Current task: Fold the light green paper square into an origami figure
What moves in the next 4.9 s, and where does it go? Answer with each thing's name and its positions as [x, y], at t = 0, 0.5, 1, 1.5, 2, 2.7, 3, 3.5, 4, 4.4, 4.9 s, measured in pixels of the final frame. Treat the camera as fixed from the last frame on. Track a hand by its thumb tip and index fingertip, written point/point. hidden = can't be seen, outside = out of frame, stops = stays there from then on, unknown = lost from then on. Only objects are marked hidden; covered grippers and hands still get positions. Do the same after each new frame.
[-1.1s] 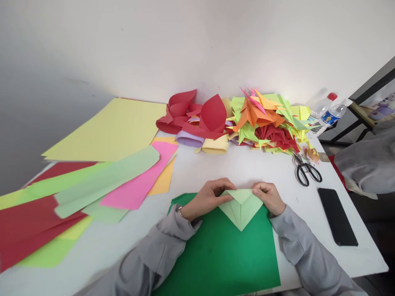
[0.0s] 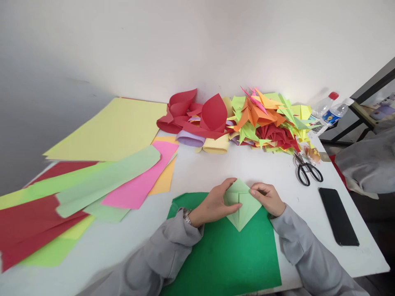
light green folded paper square: [242, 205] [242, 202] [240, 199] [240, 193] [246, 179] [239, 191] [243, 201] [245, 194] stops
left hand: [240, 205]/[239, 181] [236, 202]/[238, 179] [227, 204]/[242, 182] [231, 196]/[236, 176] [232, 189]/[235, 171] [233, 187]/[231, 171] [235, 193]/[237, 181] [231, 188]/[236, 184] [241, 228]/[239, 203] [240, 217]/[237, 206] [239, 213]/[238, 203]
right hand: [251, 192]/[251, 197] [249, 196]/[242, 190] [252, 190]/[250, 189] [253, 190]/[255, 178] [257, 182]/[254, 181] [244, 205]/[240, 190] [256, 192]/[251, 177] [255, 186]/[253, 182] [259, 185]/[256, 183] [259, 199]/[254, 192] [262, 199]/[255, 195]

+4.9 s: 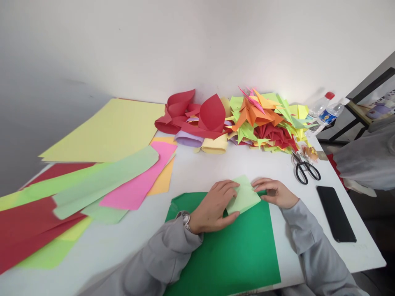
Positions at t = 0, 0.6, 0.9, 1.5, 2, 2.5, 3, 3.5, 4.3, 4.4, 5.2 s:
left hand: [238, 212]/[237, 202] [237, 209]/[236, 202] [240, 216]/[241, 204] [235, 215]/[237, 211] [228, 218]/[237, 224] [228, 222]/[235, 228] [228, 221]/[238, 228] [229, 223]/[238, 228] [232, 223]/[233, 228] [233, 222]/[232, 228] [232, 223]/[235, 230]
right hand: [260, 198]/[254, 194] [258, 198]/[252, 194] [258, 198]/[246, 198] [254, 203]/[247, 201] [252, 205]/[247, 197] [250, 203]/[249, 197] [245, 190]/[249, 192] [247, 191]/[248, 192] [245, 189]/[249, 190] stops

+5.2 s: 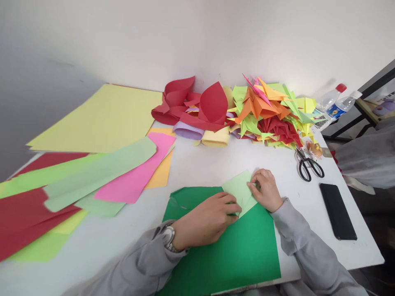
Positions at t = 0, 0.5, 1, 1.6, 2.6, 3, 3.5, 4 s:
left hand: [233, 219]/[236, 226] [235, 219]/[236, 226] [229, 218]/[237, 226] [227, 214]/[241, 223] [227, 214]/[242, 222] [226, 212]/[242, 222] [229, 215]/[238, 223] [230, 213]/[244, 219]

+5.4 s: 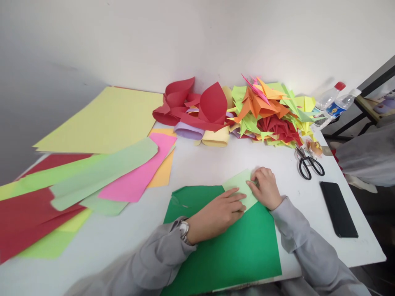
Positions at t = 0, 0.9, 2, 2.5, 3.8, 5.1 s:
left hand: [240, 213]/[244, 218] [244, 217]/[252, 206] [245, 219]/[252, 206] [245, 220]/[252, 207] [245, 224]/[252, 208] [248, 223]/[240, 230]
right hand: [248, 181]/[252, 182] [248, 182]/[252, 182] [257, 183]/[252, 183] [254, 186]/[253, 182] [262, 181]/[256, 179] [253, 190]/[252, 177]

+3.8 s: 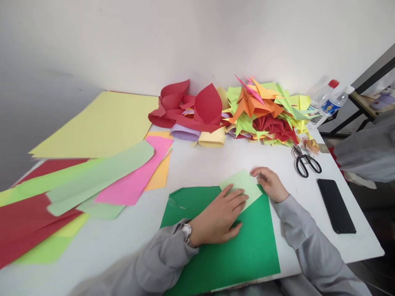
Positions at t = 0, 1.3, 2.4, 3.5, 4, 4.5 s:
left hand: [243, 223]/[249, 207] [245, 222]/[237, 229] [239, 226]/[228, 232] [240, 221]/[232, 226] [240, 226]/[232, 229] [243, 217]/[242, 213]
right hand: [259, 180]/[253, 178] [251, 190]/[249, 177] [238, 212]/[242, 173] [244, 196]/[245, 170] stops

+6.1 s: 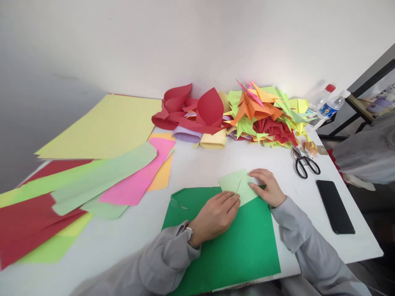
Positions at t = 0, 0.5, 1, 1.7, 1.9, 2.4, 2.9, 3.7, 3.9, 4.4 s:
light green folded paper square: [239, 187] [245, 196] [244, 197] [238, 198] stops
left hand: [238, 208]/[243, 203] [234, 205]/[239, 203] [237, 209]/[239, 206] [233, 197]/[234, 189] [232, 196]/[233, 184] [230, 195]/[238, 184] [231, 194]/[235, 182] [231, 196]/[238, 184] stops
right hand: [250, 184]/[248, 177] [252, 182]/[249, 173] [249, 187]/[250, 180] [246, 193]/[238, 182] [245, 199]/[233, 192] [241, 205]/[234, 193] [243, 201]/[237, 197] stops

